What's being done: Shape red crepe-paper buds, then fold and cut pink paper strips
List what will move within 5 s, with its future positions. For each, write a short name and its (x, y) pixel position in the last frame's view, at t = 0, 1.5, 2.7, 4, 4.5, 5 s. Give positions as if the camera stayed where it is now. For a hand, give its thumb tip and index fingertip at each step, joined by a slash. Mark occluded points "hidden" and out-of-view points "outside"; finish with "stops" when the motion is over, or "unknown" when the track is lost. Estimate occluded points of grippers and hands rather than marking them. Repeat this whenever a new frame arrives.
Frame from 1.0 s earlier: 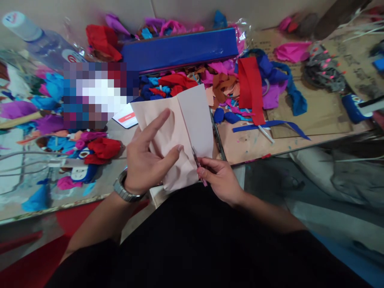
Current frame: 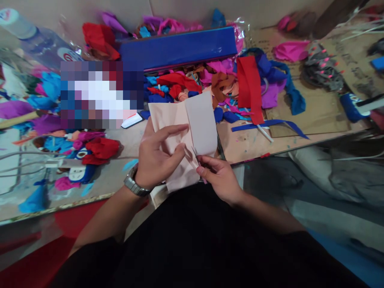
narrow thin pale pink paper strip: (202, 123) (199, 131) (207, 122) (204, 121) (206, 122) (205, 118)
left hand: (186, 145)/(185, 128) (182, 136)/(176, 119) (178, 133)/(181, 120) (178, 133)/(178, 119) (178, 134)/(178, 119) (178, 132)/(175, 113)
right hand: (194, 168)/(191, 160) (195, 169)/(191, 163) (199, 171)/(195, 164) (200, 168)/(195, 164) (199, 168)/(194, 164) (202, 172)/(197, 162)

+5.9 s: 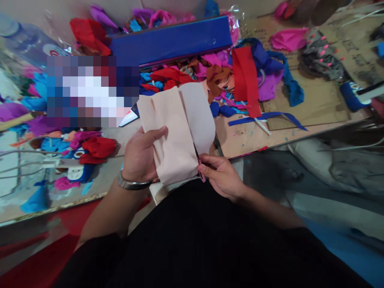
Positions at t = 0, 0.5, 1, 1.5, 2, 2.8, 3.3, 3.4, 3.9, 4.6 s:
wide folded pale pink paper strip: (172, 137) (172, 138) (173, 139) (174, 140) (176, 141) (177, 143) (179, 144) stops
narrow thin pale pink paper strip: (199, 116) (200, 115) (201, 116) (203, 115) (204, 116) (206, 119) (207, 120) (207, 121) (207, 119) (206, 117)
small pink-handled scissors: (199, 162) (199, 160) (199, 160) (200, 158) (200, 157) (201, 158) (201, 157) (201, 157) (202, 154) (200, 150)
left hand: (170, 128)/(166, 107) (171, 130)/(167, 110) (173, 130)/(168, 109) (174, 132)/(172, 115) (175, 133)/(174, 118) (176, 135)/(175, 119) (178, 138)/(176, 120) (178, 138)/(177, 121) (180, 140)/(176, 121) (178, 140)/(173, 122)
right hand: (197, 167)/(194, 161) (197, 165)/(193, 158) (196, 165)/(193, 156) (197, 164)/(194, 155) (198, 162)/(195, 154) (199, 162)/(195, 154) (198, 161)/(194, 153) (198, 161)/(195, 153) (199, 159)/(195, 149) (198, 156)/(194, 144)

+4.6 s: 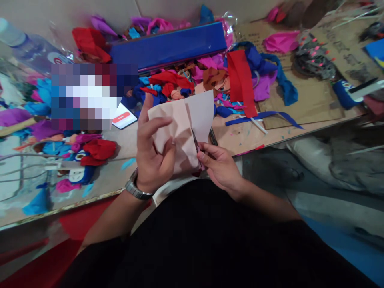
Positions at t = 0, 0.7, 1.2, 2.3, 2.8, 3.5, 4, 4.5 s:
wide folded pale pink paper strip: (179, 142) (183, 148) (184, 149) (186, 148) (185, 147) (183, 144) (168, 104) (165, 105)
narrow thin pale pink paper strip: (202, 117) (201, 116) (201, 117) (203, 119) (199, 119) (200, 160) (198, 116) (193, 108)
small pink-handled scissors: (198, 149) (197, 147) (196, 146) (198, 143) (198, 142) (193, 110) outside outside
left hand: (176, 139)/(170, 122) (172, 144)/(190, 125) (174, 144)/(191, 125) (179, 147)/(194, 127) (177, 146)/(192, 124) (180, 131)/(188, 106) outside (148, 14)/outside
right hand: (196, 155)/(192, 143) (195, 152)/(190, 143) (194, 152)/(190, 145) (196, 148)/(194, 143) (196, 149)/(194, 142) (188, 116)/(186, 111) outside outside

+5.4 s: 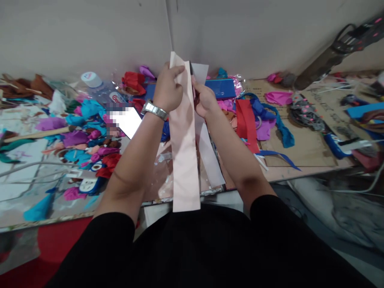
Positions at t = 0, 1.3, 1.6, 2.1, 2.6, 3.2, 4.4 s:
right hand: (192, 69)/(186, 80) (190, 69)/(185, 82) (193, 67)/(186, 82) (186, 76)/(185, 81) (188, 78)/(188, 86) (187, 81)/(186, 86) (193, 79)/(191, 84)

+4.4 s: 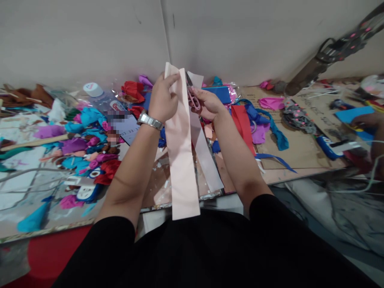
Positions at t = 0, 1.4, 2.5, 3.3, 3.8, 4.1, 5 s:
wide folded pale pink paper strip: (180, 146) (180, 156) (177, 152) stops
small pink-handled scissors: (192, 93) (182, 101) (185, 96) (188, 95) (188, 93) (188, 93) (193, 97)
left hand: (183, 95)/(178, 76) (161, 127)/(167, 113) (169, 101)/(161, 91) (176, 101)/(172, 89) (176, 100)/(172, 88) (176, 100)/(172, 89) (173, 95)/(164, 83)
right hand: (189, 88)/(187, 92) (179, 95)/(179, 97) (181, 99)/(182, 98) (183, 97)/(185, 96) (183, 94)/(185, 95) (180, 93)/(185, 96) (188, 86)/(189, 97)

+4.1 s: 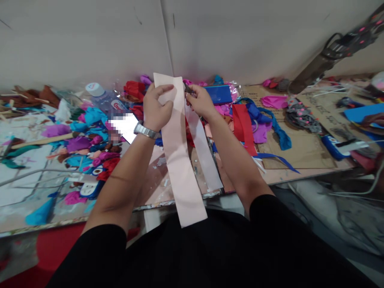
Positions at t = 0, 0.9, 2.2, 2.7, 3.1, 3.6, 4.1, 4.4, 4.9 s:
wide folded pale pink paper strip: (178, 152) (177, 150) (170, 155) (171, 156) (171, 156) (173, 156) (175, 154) (179, 152) (193, 85)
small pink-handled scissors: (188, 92) (193, 95) (185, 103) (181, 107) (179, 101) (175, 98) (176, 98) (177, 96) (224, 56)
left hand: (176, 99)/(172, 88) (172, 94)/(164, 82) (164, 95)/(163, 80) (170, 93)/(165, 81) (171, 94)/(166, 82) (167, 90)/(163, 80) (166, 91)/(161, 79) (161, 89)/(155, 73) (109, 64)/(103, 26)
right hand: (180, 92)/(185, 95) (188, 85)/(189, 96) (185, 99)/(179, 102) (178, 110)/(175, 108) (177, 103)/(173, 104) (170, 98)/(171, 101) (170, 96)/(172, 100) (170, 90)/(172, 98) (209, 56)/(207, 53)

